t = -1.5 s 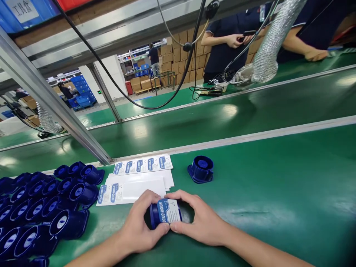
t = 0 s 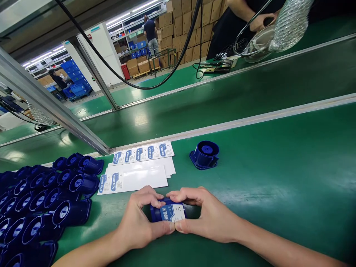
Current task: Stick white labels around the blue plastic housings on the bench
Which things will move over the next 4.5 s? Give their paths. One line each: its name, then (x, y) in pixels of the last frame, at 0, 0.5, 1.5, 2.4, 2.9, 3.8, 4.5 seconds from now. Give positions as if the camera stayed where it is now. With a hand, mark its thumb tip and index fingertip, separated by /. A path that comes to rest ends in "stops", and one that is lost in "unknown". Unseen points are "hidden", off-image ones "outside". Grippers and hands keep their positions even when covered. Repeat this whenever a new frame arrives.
blue plastic housing: (167, 213) (166, 210) (170, 228) (172, 237) (172, 231) (173, 231) (176, 238)
white and blue label: (172, 213) (172, 210) (175, 228) (183, 242) (174, 232) (177, 232) (182, 251)
left hand: (174, 228)/(160, 214) (175, 230)/(161, 198) (181, 245)/(171, 214) (178, 228)/(180, 223) (157, 209)/(161, 195) (159, 229)/(164, 205) (167, 242)/(171, 217)
right hand: (178, 229)/(174, 209) (174, 234)/(169, 203) (178, 248)/(180, 223) (176, 235)/(187, 225) (173, 258)/(163, 215) (167, 251)/(172, 231) (174, 236)/(182, 225)

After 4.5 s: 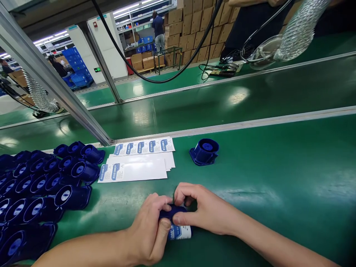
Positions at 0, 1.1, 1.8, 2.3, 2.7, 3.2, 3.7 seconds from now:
blue plastic housing: (175, 222) (166, 206) (160, 210) (156, 203) (159, 201) (160, 203) (160, 200)
white and blue label: (180, 232) (174, 205) (167, 212) (161, 206) (162, 204) (163, 207) (161, 204)
left hand: (167, 224)/(173, 202) (156, 203)/(162, 177) (153, 204)/(157, 189) (160, 197)/(157, 185) (172, 212)/(160, 184) (156, 196)/(158, 180) (175, 218)/(156, 173)
right hand: (172, 221)/(180, 212) (182, 195)/(165, 179) (173, 202)/(163, 187) (168, 202)/(163, 187) (170, 199)/(164, 189) stops

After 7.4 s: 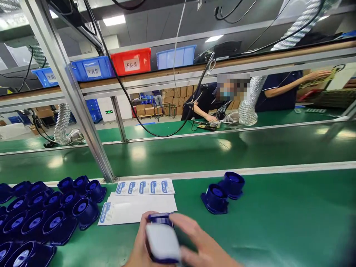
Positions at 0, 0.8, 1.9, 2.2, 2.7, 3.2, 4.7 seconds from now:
blue plastic housing: (162, 239) (166, 245) (161, 231) (159, 229) (160, 230) (160, 230) (157, 228)
white and blue label: (163, 241) (174, 191) (182, 222) (179, 236) (164, 206) (178, 235) (177, 242)
left hand: (170, 261)/(158, 214) outside/(159, 219) (168, 251)/(157, 212) stops
right hand: (180, 262)/(175, 230) (173, 257)/(176, 200) (188, 220)/(194, 225) (181, 226)/(187, 232) outside/(170, 214) (180, 224)/(187, 234) (177, 231)/(185, 241)

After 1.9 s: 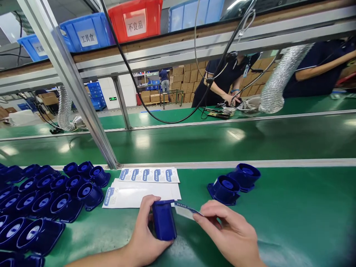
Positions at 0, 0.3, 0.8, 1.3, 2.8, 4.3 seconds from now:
white and blue label: (186, 211) (182, 223) (167, 194) (180, 222) (177, 227) (176, 227)
right hand: (194, 212)/(201, 217) (186, 216)/(192, 222) (173, 263)/(174, 204) (185, 215)/(191, 225) (181, 221)/(189, 230) (180, 221)/(188, 231)

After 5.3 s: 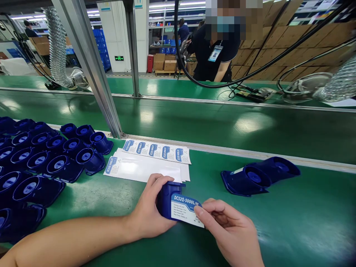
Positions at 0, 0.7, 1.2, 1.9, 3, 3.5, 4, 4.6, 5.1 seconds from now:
blue plastic housing: (170, 200) (170, 201) (170, 201) (170, 200) (181, 211) (182, 211) (185, 216) (181, 190) (178, 201)
white and blue label: (187, 211) (187, 210) (187, 210) (187, 210) (192, 220) (191, 220) (193, 231) (187, 193) (183, 201)
left hand: (177, 216)/(176, 181) (179, 217)/(176, 181) (178, 216)/(175, 181) (178, 216)/(176, 181) (174, 220)/(190, 196) (173, 221)/(190, 195) (177, 219)/(192, 206) (177, 213)/(168, 179) (175, 212)/(178, 189)
right hand: (194, 206)/(200, 216) (194, 206)/(200, 214) (194, 205)/(200, 214) (193, 204)/(199, 214) (179, 219)/(182, 190) (177, 228)/(182, 189) (183, 220)/(191, 207) (182, 209)/(182, 182) (185, 217)/(181, 183)

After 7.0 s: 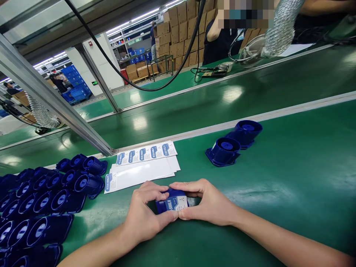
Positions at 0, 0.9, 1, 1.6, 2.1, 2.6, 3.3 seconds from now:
blue plastic housing: (171, 202) (171, 208) (170, 207) (170, 206) (169, 207) (171, 210) (172, 209)
white and blue label: (176, 204) (178, 212) (177, 211) (174, 208) (175, 209) (176, 215) (176, 212)
left hand: (179, 213)/(171, 203) (170, 201)/(165, 199) (169, 198)/(165, 196) (165, 189)/(161, 182) (164, 195)/(164, 188) (164, 198)/(163, 188) (160, 201)/(163, 187)
right hand: (180, 217)/(168, 187) (179, 212)/(172, 199) (179, 212)/(172, 199) (175, 220)/(166, 194) (171, 223)/(170, 201) (168, 201)/(171, 201) (165, 224)/(168, 209)

